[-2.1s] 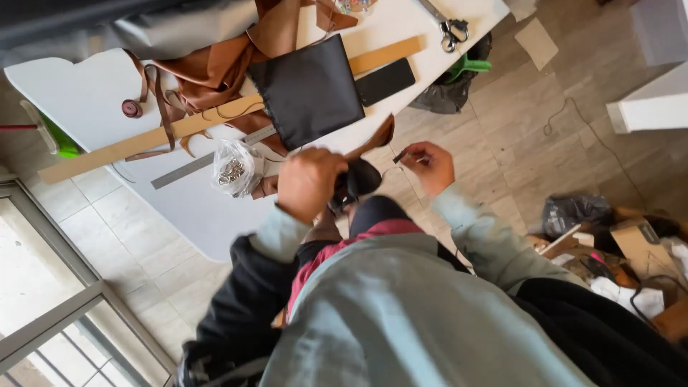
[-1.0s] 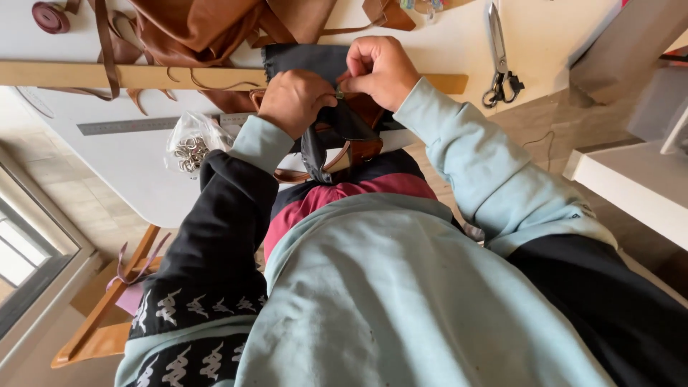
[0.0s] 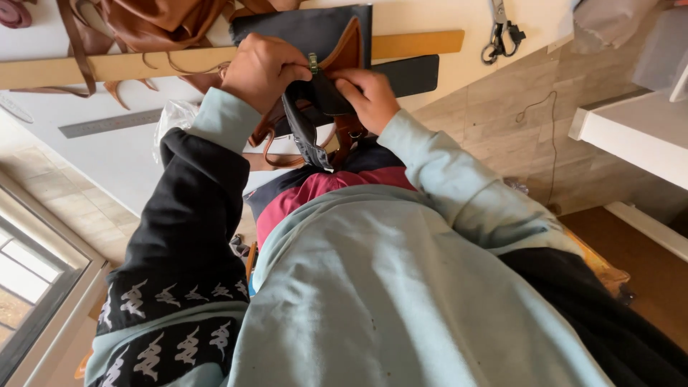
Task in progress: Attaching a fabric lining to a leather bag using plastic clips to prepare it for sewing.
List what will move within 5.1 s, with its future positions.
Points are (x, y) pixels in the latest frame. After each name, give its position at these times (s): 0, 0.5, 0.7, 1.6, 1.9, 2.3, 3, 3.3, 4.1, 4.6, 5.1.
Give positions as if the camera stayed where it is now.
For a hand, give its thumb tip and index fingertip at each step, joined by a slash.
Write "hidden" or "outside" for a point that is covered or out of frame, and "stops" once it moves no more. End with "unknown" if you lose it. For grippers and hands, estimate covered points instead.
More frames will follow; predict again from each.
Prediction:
brown leather bag with black lining: (320, 110) (328, 117) (315, 92) (323, 75) (333, 65) (335, 66) (329, 64) (328, 68) (331, 72) (342, 69) (346, 63)
green plastic clip: (313, 62) (314, 65) (293, 54) hidden hidden hidden hidden hidden hidden hidden hidden
blue plastic clip: hidden hidden hidden hidden hidden hidden (331, 6) (322, 21) hidden hidden hidden
left hand: (310, 69)/(306, 70) (308, 74)/(308, 71) (290, 65)/(290, 59) (311, 33)/(305, 28) (318, 35)/(307, 36) (312, 33)/(303, 35) (318, 27)/(308, 32) (320, 27)/(310, 30) (331, 25)/(334, 4) (345, 35)/(349, 27) (334, 19)/(337, 26)
right hand: (338, 80)/(330, 77) (349, 75)/(358, 72) (336, 61)/(350, 56) (333, 38)/(347, 29) (360, 12)/outside outside outside (334, 18)/(328, 13) (354, 28)/(359, 8) (366, 23)/(367, 16) outside

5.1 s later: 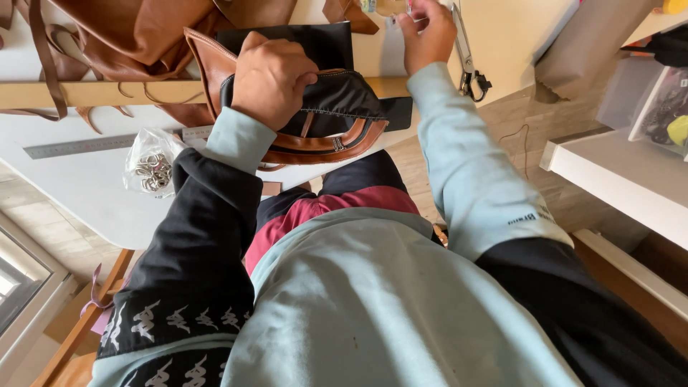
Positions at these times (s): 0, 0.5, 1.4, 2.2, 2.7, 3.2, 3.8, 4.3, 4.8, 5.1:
brown leather bag with black lining: (320, 110) (320, 108) (317, 109) (315, 118) (319, 123) (321, 125) (311, 129) (310, 159) (272, 174) (273, 166)
clear plastic clip: hidden hidden hidden hidden (348, 64) (321, 95) (304, 93) (279, 143) (228, 183) hidden
left hand: (310, 70)/(312, 77) (306, 68)/(312, 79) (307, 75)/(305, 79) (314, 99)/(312, 98) (310, 109)/(310, 89) (313, 106)/(305, 92) (304, 104)/(294, 89) (288, 147)/(272, 126) (272, 171)/(264, 157) (245, 173)/(238, 172)
right hand: (398, 16)/(405, 6) (403, 16)/(392, 11) (344, 80)/(341, 71) (392, 41)/(394, 14) (349, 60)/(348, 58) (319, 85)/(336, 75) (331, 98)/(329, 97) (304, 142)/(313, 137) (271, 169)/(283, 168) (323, 157)/(320, 136)

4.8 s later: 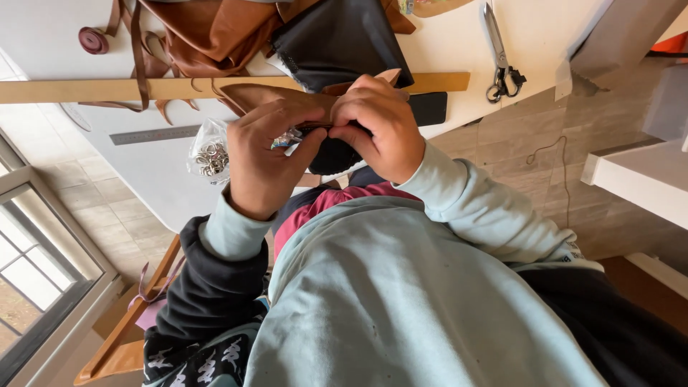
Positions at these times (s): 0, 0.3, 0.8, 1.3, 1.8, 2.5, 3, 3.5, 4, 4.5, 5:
brown leather bag with black lining: (328, 129) (328, 125) (317, 132) (307, 161) (318, 132) (331, 129) (334, 129) (340, 124) (338, 125) (337, 127) (322, 109)
reddish plastic clip: hidden hidden hidden hidden hidden hidden hidden hidden hidden (333, 81) (290, 53)
left hand: (328, 126)/(324, 111) (306, 128)/(301, 124) (284, 135)/(279, 130) (261, 141)/(256, 125) (300, 87)/(312, 82) (326, 94)/(323, 92) (325, 98)/(322, 92) (322, 89)/(319, 83) (325, 89)/(322, 84) (324, 93)/(323, 86) (261, 49)/(259, 34)
right hand: (327, 124)/(337, 126) (371, 118)/(368, 104) (342, 120)/(350, 120) (333, 156)/(349, 153) (340, 111)/(346, 114) (345, 104)/(353, 106) (346, 104)/(357, 105) (408, 23)/(414, 32) (351, 69)/(353, 63) (341, 84)/(339, 77) (337, 74)/(337, 66)

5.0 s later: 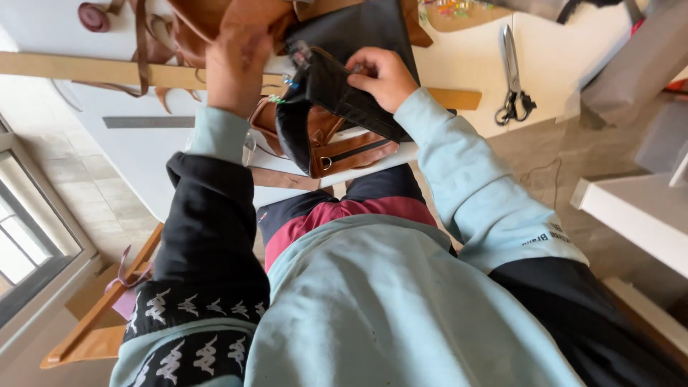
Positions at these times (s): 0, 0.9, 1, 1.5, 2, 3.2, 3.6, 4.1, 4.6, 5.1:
brown leather bag with black lining: (328, 113) (348, 141) (340, 135) (338, 127) (341, 130) (365, 123) (359, 123) (350, 130) (337, 119) (345, 112)
green plastic clip: (275, 99) (329, 103) (336, 103) (374, 106) (378, 110) (384, 97) hidden hidden hidden hidden
blue plastic clip: (288, 81) hidden hidden hidden hidden (410, 85) hidden hidden hidden hidden
left hand: (271, 47)/(270, 30) (347, 121)/(346, 91) (329, 119)/(318, 112) (324, 118)/(307, 114) (320, 104)/(307, 105) (326, 99)/(327, 100) (337, 96)/(328, 99) (342, 98)/(333, 98) (324, 125)/(292, 75) (320, 90)/(312, 70)
right hand: (347, 79)/(348, 71) (353, 126)/(360, 113) (358, 121)/(362, 111) (369, 118)/(367, 110) (369, 116)/(371, 112) (456, 21)/(454, 22) (385, 84)/(380, 80) (353, 103)/(351, 91) (346, 84)/(345, 84) (357, 75)/(349, 74)

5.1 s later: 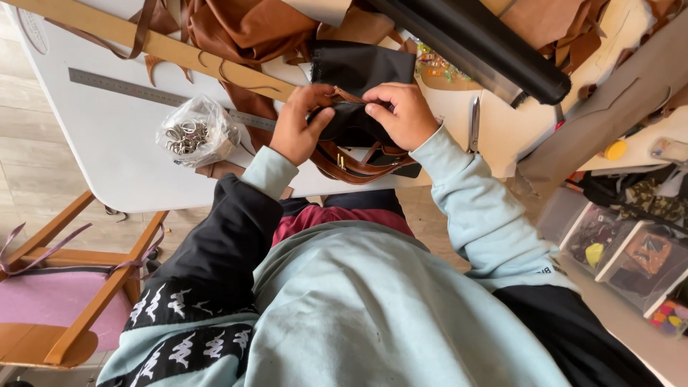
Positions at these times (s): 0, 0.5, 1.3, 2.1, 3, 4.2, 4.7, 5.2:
brown leather bag with black lining: (349, 134) (352, 137) (350, 136) (366, 138) (398, 132) (396, 142) (389, 149) (379, 150)
left hand: (332, 109)/(329, 89) (337, 101)/(332, 105) (342, 100)/(344, 97) (367, 100)/(370, 104) (371, 112)/(375, 115) (379, 123)/(383, 127) (393, 125)/(396, 129) (364, 160)/(358, 150)
right hand: (367, 105)/(360, 102) (368, 110)/(364, 106) (357, 108)/(358, 108) (372, 114)/(375, 114) (451, 77)/(448, 73) (423, 107)/(420, 120) (392, 143)/(396, 127) (418, 185)/(417, 172)

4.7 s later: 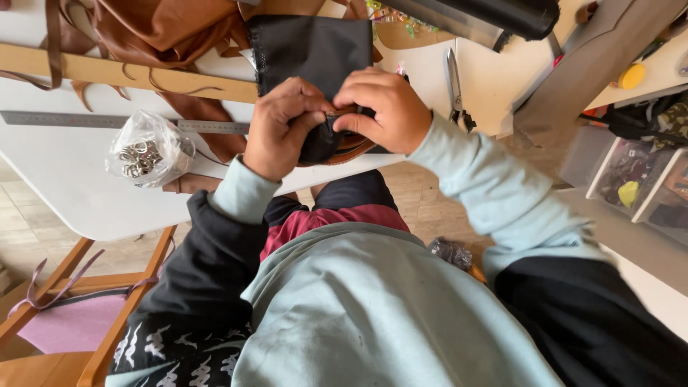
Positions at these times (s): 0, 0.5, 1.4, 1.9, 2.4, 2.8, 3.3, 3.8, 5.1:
brown leather bag with black lining: (331, 138) (295, 149) (290, 146) (301, 140) (309, 137) (304, 127) (320, 120) (319, 111) (306, 123)
left hand: (327, 110)/(334, 113) (276, 165)/(270, 154) (269, 141)/(268, 143) (283, 134)/(283, 125) (284, 133)/(303, 125) (307, 143)/(309, 115) (318, 126)/(310, 122) (320, 117)/(313, 117) (332, 129)/(321, 128)
right hand: (331, 131)/(337, 110) (347, 182)/(350, 165) (346, 172)/(350, 152) (360, 148)/(361, 129) (335, 129)/(336, 122) (331, 121)/(335, 119) (353, 106)/(347, 109) (411, 37)/(413, 35) (352, 117)/(343, 115)

